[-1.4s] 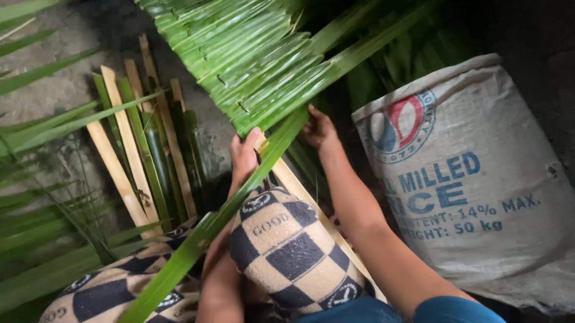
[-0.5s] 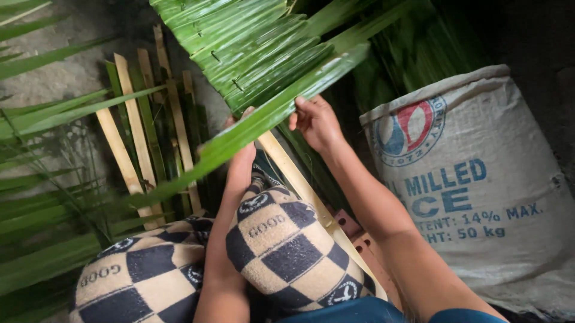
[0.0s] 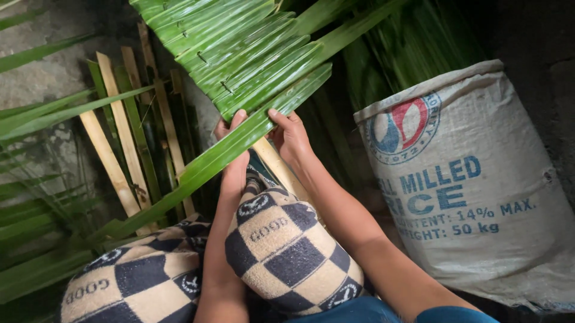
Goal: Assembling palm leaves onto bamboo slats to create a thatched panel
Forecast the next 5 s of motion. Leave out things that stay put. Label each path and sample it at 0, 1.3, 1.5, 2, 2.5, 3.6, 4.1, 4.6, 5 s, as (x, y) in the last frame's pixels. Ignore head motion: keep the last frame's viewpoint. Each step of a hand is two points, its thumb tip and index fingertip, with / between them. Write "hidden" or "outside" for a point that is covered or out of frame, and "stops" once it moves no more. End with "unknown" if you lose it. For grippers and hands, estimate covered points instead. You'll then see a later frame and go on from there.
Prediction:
palm leaf panel on bamboo slat: (238, 49) (237, 54) (236, 55) (235, 57) (238, 56) (231, 60) (223, 53) (225, 55) (227, 56)
long green palm leaf: (243, 136) (234, 129) (234, 130) (232, 131) (234, 130) (227, 128) (251, 103) (260, 94) (267, 91)
left hand: (243, 114)/(240, 116) (236, 113)/(232, 110) (235, 112)/(233, 109) (231, 109)/(236, 110) (232, 129)/(241, 119) (229, 123)/(233, 113) (221, 120)/(218, 113) (211, 118)/(220, 115) (225, 111)/(221, 112)
right hand: (271, 111)/(274, 112) (266, 98)/(268, 100) (264, 98)/(269, 100) (262, 100)/(269, 102) (260, 99)/(268, 100) (248, 107)/(252, 104) (232, 105)/(238, 99) (228, 107)/(235, 105) (247, 129)/(254, 129)

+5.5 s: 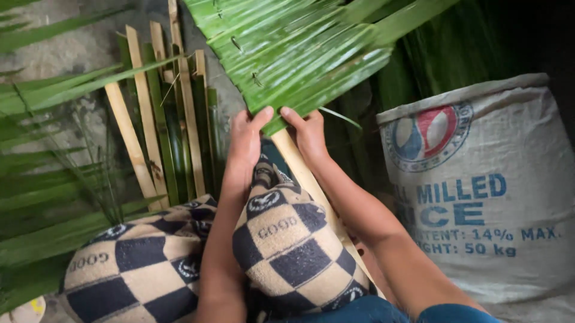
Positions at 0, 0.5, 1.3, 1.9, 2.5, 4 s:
palm leaf panel on bamboo slat: (283, 49) (309, 63) (293, 63) (285, 63) stops
long green palm leaf: (319, 94) (349, 112) (348, 135) (346, 142) (346, 149) (347, 141)
left hand: (273, 109)/(267, 108) (290, 113)/(289, 118) (281, 110)/(281, 116) (264, 108)/(272, 109) (264, 108)/(272, 109) (267, 106)/(274, 115)
right hand: (283, 110)/(289, 107) (307, 130)/(313, 126) (321, 142)/(322, 144) (299, 156)/(306, 145) (334, 130)/(332, 119) (520, 68)/(531, 73)

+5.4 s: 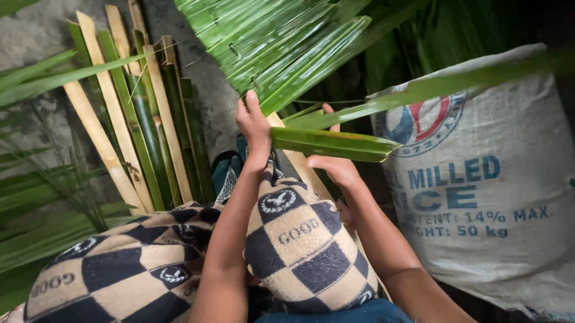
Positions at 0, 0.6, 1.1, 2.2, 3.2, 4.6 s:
palm leaf panel on bamboo slat: (270, 43) (278, 44) (276, 46) (277, 49) (280, 50) (291, 54)
long green palm leaf: (332, 144) (329, 95) (330, 134) (340, 95) (326, 94) (324, 92)
left hand: (251, 95)/(258, 101) (255, 92)/(262, 96) (246, 97)/(255, 97) (252, 96)/(259, 90) (262, 120)/(260, 99) (255, 82)/(258, 95)
right hand: (311, 163)/(330, 104) (292, 119)/(297, 114) (277, 151)/(284, 154) (276, 133)/(279, 116) (278, 115)/(279, 114) (283, 116)/(282, 108)

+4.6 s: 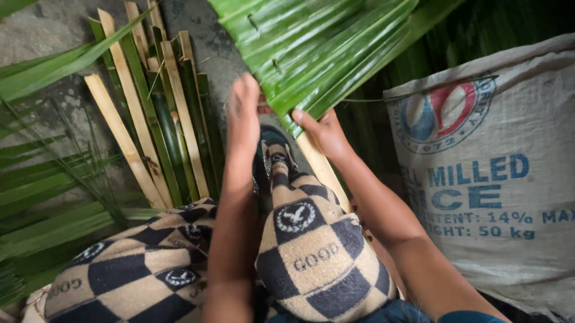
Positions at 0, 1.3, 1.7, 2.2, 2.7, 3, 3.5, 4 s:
palm leaf panel on bamboo slat: (301, 43) (285, 45) (285, 47) (284, 48) (286, 47) (294, 46) (293, 48) (296, 50)
long green palm leaf: (337, 85) (340, 89) (344, 97) (348, 94) (334, 90) (337, 87) (341, 84) (336, 81)
left hand: (262, 76)/(265, 89) (243, 73)/(246, 72) (242, 76)/(250, 80) (244, 80)/(251, 79) (281, 128)/(277, 133) (285, 119)/(280, 132) (296, 105)/(263, 75) (272, 114)/(266, 100)
right hand: (291, 111)/(291, 102) (285, 138)/(281, 136) (283, 150)/(278, 137) (288, 130)/(285, 130) (290, 117)/(285, 124) (285, 129)/(282, 130) (288, 124)/(285, 130) (295, 113)/(296, 132)

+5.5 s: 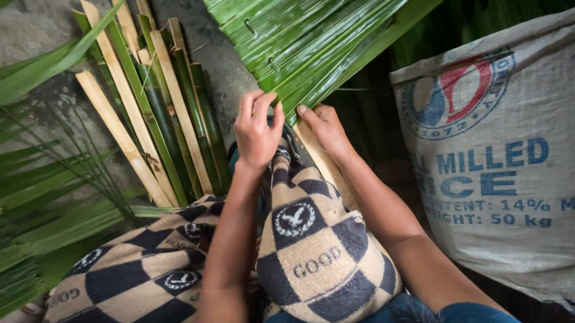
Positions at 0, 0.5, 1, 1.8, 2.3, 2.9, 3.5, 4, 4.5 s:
palm leaf panel on bamboo slat: (304, 45) (310, 50) (304, 50) (299, 48) (294, 52) (305, 51) (301, 49) (303, 50) (301, 43)
long green palm leaf: (337, 74) (342, 75) (334, 82) (332, 78) (340, 83) (346, 85) stops
left hand: (278, 103)/(276, 93) (289, 122)/(263, 93) (280, 120)/(272, 98) (265, 93)/(261, 86) (290, 108)/(288, 109) (282, 71)/(273, 78) (264, 82)/(269, 86) (277, 90)/(278, 94) (290, 90)/(282, 94)
right hand: (304, 108)/(305, 123) (306, 109)/(299, 115) (291, 125)/(287, 127) (285, 115)/(293, 129) (296, 128)/(296, 131) (313, 94)/(322, 93) (305, 89)/(315, 89) (305, 87)/(317, 87) (323, 99)/(334, 93)

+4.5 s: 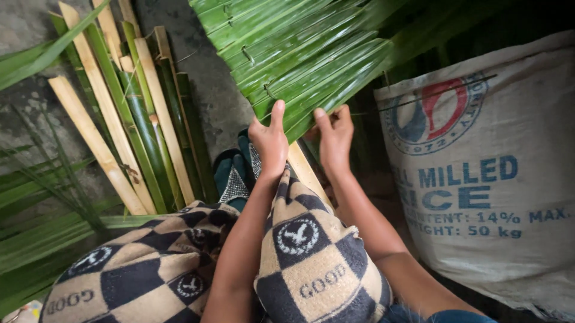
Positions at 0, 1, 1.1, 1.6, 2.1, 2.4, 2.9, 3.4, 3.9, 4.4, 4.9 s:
palm leaf panel on bamboo slat: (295, 56) (297, 58) (300, 59) (302, 56) (298, 50) (296, 43) (293, 34) (288, 28) (289, 29) (293, 34) (296, 39)
long green palm leaf: (340, 94) (343, 103) (343, 103) (343, 97) (341, 97) (344, 90) (348, 81) (343, 76) (339, 80) stops
thin green stitching strip: (377, 110) (377, 110) (377, 110) (377, 110) (377, 110) (368, 131) (356, 156) (331, 167) hidden hidden hidden
left hand: (283, 101)/(275, 105) (285, 102)/(276, 102) (286, 103)/(277, 103) (279, 102)/(278, 102) (278, 100)/(272, 97) (273, 94)/(270, 92) (268, 97)/(272, 94) (265, 86)/(265, 86) (267, 82)/(267, 82) (268, 82)/(268, 79) (271, 82)/(272, 80)
right hand: (315, 110)/(325, 105) (345, 103)/(351, 102) (338, 110)/(341, 106) (313, 94)/(323, 99) (317, 126)/(325, 114) (338, 124)/(337, 115) (454, 224)/(443, 203) (357, 162)/(354, 156) (297, 113)/(293, 100) (296, 113)/(288, 109) (296, 114)/(289, 107)

